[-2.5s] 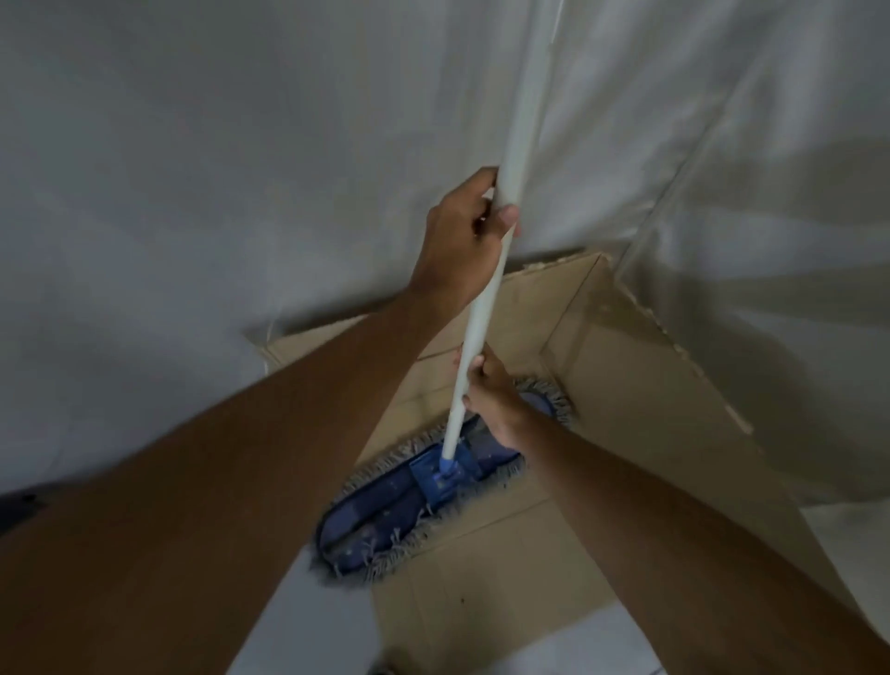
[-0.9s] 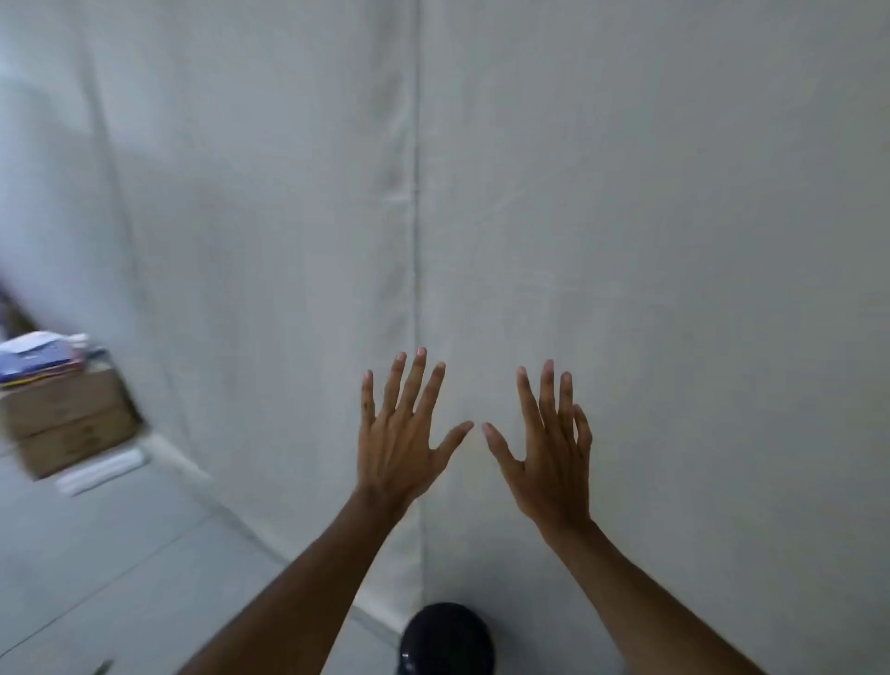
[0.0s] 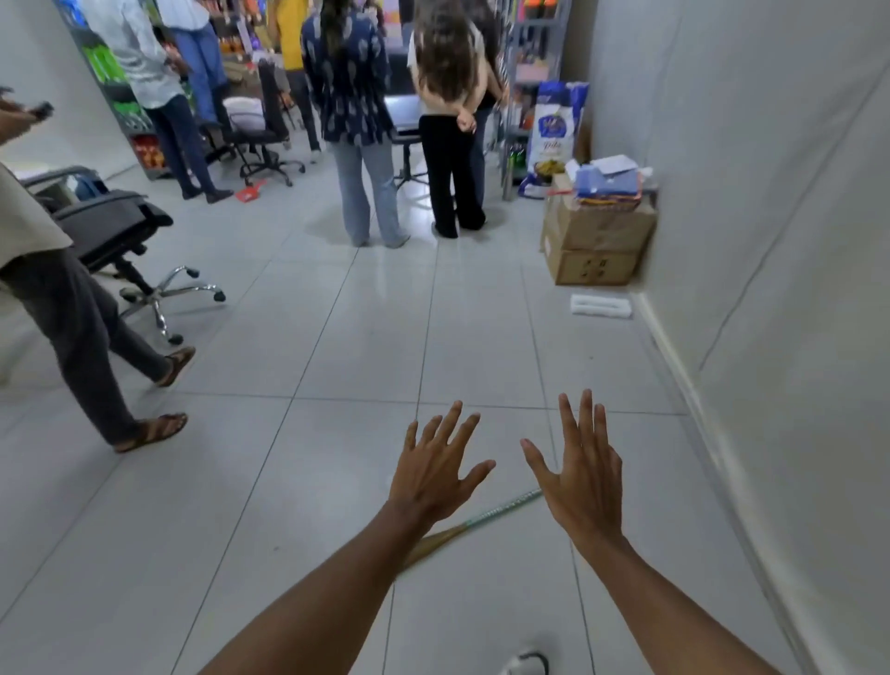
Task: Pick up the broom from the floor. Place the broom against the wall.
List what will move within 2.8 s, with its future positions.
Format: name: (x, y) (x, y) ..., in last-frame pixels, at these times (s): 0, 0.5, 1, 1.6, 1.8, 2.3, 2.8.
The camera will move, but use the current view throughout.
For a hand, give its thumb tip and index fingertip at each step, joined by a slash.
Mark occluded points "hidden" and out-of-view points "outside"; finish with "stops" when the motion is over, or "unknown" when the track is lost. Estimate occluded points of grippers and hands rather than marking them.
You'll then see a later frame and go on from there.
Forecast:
grass broom with green striped handle: (453, 532) (453, 532) (468, 503) (725, 399) outside hidden hidden
left hand: (493, 462)/(475, 414) (458, 471)/(453, 477) (465, 523)/(464, 518) (697, 447)/(714, 441) outside unknown
right hand: (523, 443)/(566, 395) (488, 457)/(497, 475) (497, 504)/(495, 511) (803, 487)/(778, 491) outside unknown

